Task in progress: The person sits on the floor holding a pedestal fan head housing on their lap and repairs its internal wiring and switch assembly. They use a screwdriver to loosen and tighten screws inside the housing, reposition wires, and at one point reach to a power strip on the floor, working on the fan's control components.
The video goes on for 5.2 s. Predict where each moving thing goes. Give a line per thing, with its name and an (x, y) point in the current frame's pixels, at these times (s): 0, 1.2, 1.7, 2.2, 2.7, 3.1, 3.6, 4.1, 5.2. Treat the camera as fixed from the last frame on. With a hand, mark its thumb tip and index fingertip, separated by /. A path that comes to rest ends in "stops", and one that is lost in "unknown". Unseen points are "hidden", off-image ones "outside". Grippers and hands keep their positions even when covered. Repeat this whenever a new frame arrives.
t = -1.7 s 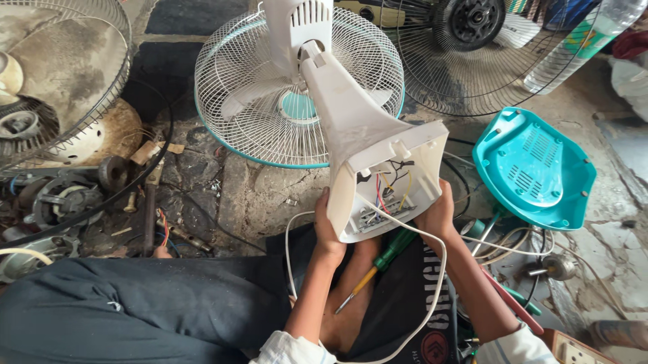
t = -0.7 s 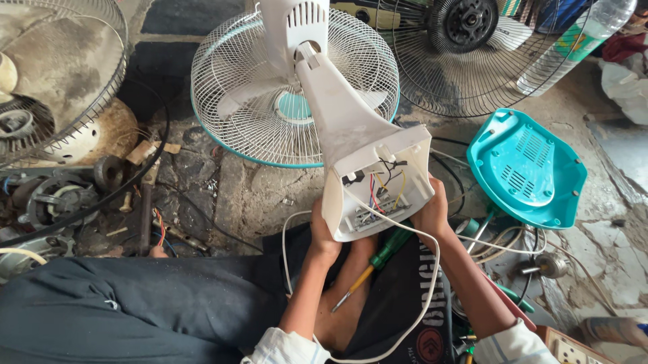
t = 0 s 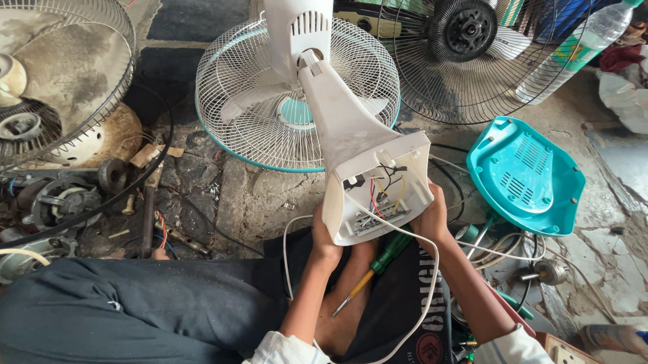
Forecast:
white fan with teal-rimmed grille: (331, 119) (329, 120) (326, 119) (327, 120) (325, 121) (325, 122) (326, 121) (325, 121) (311, 124)
left hand: (332, 196)/(350, 188) (322, 196)/(339, 188) (330, 199)/(346, 190) (318, 201)/(336, 192) (319, 202)/(327, 190) (311, 199)/(329, 185) (309, 197)/(329, 183) (307, 197)/(327, 185) (292, 199)/(310, 187)
right hand: (423, 173)/(400, 160) (421, 169)/(395, 158) (417, 164)/(393, 160) (416, 168)/(393, 164) (418, 167)/(391, 162) (413, 166)/(389, 164) (417, 165)/(392, 163) (415, 173)/(394, 149) (452, 196)/(437, 193)

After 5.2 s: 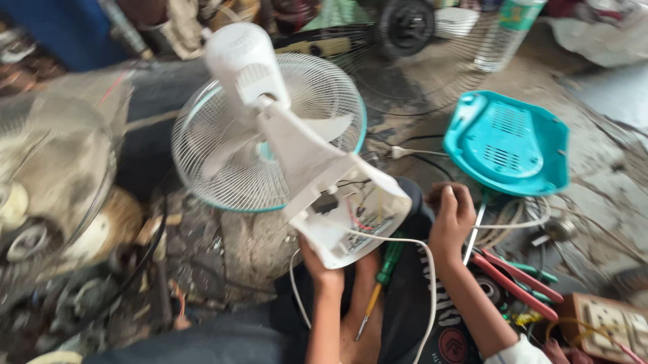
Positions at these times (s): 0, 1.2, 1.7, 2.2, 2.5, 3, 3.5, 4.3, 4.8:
white fan with teal-rimmed grille: (294, 152) (260, 158) (265, 172) (271, 168) (288, 160) (285, 159) (290, 157) (288, 156) (293, 148)
white power plug with cord: (399, 152) (399, 152) (393, 159) (533, 264) (638, 343) (628, 335) (618, 332) (617, 335) (611, 325)
left hand: (296, 227)/(311, 210) (283, 234)/(291, 219) (280, 242)/(285, 227) (282, 235)/(287, 220) (291, 233)/(296, 217) (286, 227)/(291, 209) (284, 224)/(297, 202) (286, 223)/(300, 202) (308, 217)/(319, 198)
right hand: (444, 181)/(429, 182) (459, 267)/(456, 248) (389, 162)/(387, 143) unknown

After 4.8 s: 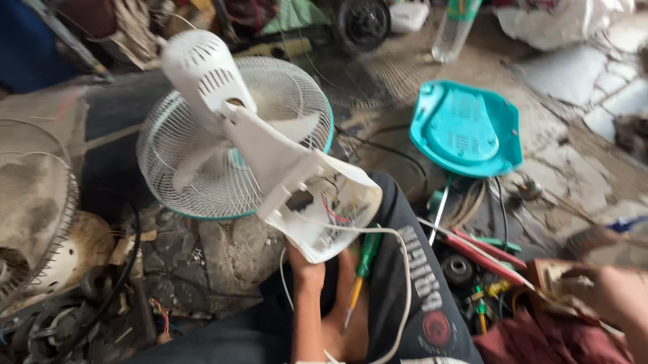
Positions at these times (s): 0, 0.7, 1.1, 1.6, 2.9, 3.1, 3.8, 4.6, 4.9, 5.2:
left hand: (288, 220)/(297, 200) (288, 226)/(294, 210) (291, 224)/(294, 206) (292, 224)/(296, 204) (283, 223)/(293, 204) (282, 226)/(290, 205) stops
right hand: (557, 276)/(564, 270) (370, 173)/(342, 177) (370, 171)/(343, 175) (375, 169)/(348, 169) (370, 174)/(347, 173) (372, 174)/(346, 175) (372, 172)/(347, 175) stops

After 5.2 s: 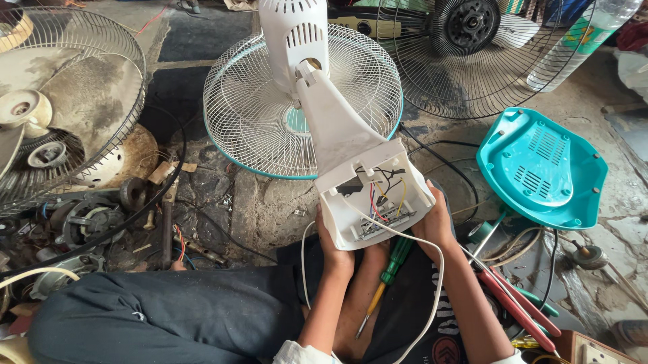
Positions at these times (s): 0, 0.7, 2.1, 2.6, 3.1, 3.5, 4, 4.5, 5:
green-handled screwdriver: (384, 282) (384, 282) (384, 282) (384, 282) (384, 282) (384, 282) (391, 272) (393, 273) (479, 263)
left hand: (316, 205)/(334, 188) (329, 203)/(340, 189) (323, 204)/(337, 189) (320, 205)/(338, 190) (317, 205)/(341, 188) (333, 223)/(338, 210) (369, 251)/(357, 222) (372, 250)/(355, 221) (366, 246)/(359, 227)
right hand: (428, 180)/(401, 176) (429, 182)/(400, 178) (429, 182)/(403, 178) (431, 182)/(403, 180) (431, 180)/(404, 178) (440, 213)/(436, 207) (386, 255)/(417, 238) (393, 251)/(420, 245) (518, 271)/(524, 257)

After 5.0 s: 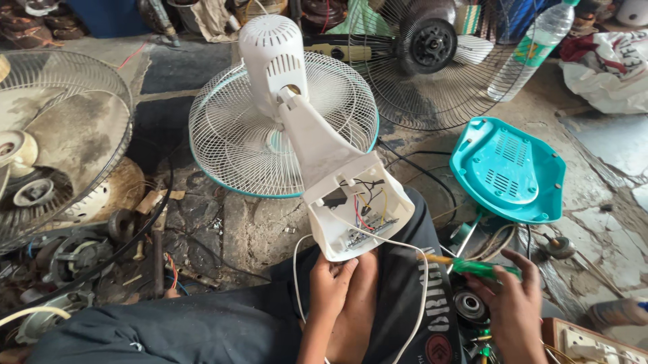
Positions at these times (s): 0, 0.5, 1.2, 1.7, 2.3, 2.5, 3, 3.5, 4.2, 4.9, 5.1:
white fan with teal-rimmed grille: (309, 142) (288, 144) (289, 139) (300, 140) (302, 140) (302, 142) (306, 141) (302, 138) stops
green-handled screwdriver: (461, 265) (487, 278) (480, 255) stops
yellow tester screwdriver: hidden hidden hidden (504, 339) (479, 242) (437, 246) (422, 245) (418, 247) stops
left hand: (355, 259)/(346, 241) (343, 263)/(334, 251) (338, 265)/(326, 250) (347, 261)/(335, 242) (348, 259)/(341, 246) stops
right hand: (498, 270)/(502, 256) (510, 301)/(519, 289) (513, 360)/(504, 325) (516, 347)/(503, 314) (499, 237)/(508, 230) (461, 247)/(470, 241) (446, 250)/(456, 242) (443, 253)/(454, 246) stops

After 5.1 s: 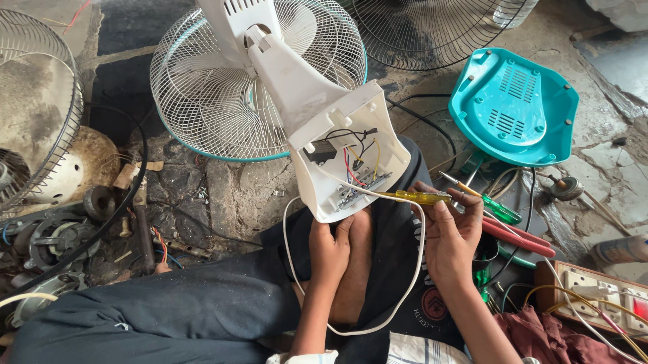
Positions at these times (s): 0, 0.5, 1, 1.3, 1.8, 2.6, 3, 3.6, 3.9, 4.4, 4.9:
white fan with teal-rimmed grille: (283, 89) (285, 90) (282, 90) (281, 89) (282, 89) (278, 89) (279, 89) (267, 100) (260, 100) stops
yellow tester screwdriver: (415, 197) (416, 197) (415, 199) (414, 197) (421, 199) (415, 196) (416, 198) (406, 209) (406, 211) (405, 210) (410, 209)
left hand: (350, 215)/(342, 202) (351, 214)/(342, 202) (350, 215)/(342, 203) (349, 215)/(342, 203) (350, 216)/(342, 204) (347, 216)/(339, 205) (347, 216)/(339, 205) (337, 227)/(329, 218) stops
right hand: (441, 204)/(452, 193) (442, 205)/(453, 194) (442, 206)/(451, 196) (443, 205)/(452, 195) (450, 208)/(461, 198) (446, 205)/(455, 196) (445, 206)/(454, 197) (438, 219)/(448, 211) (438, 222)/(447, 214) (437, 220)/(447, 214) (442, 220)/(452, 213)

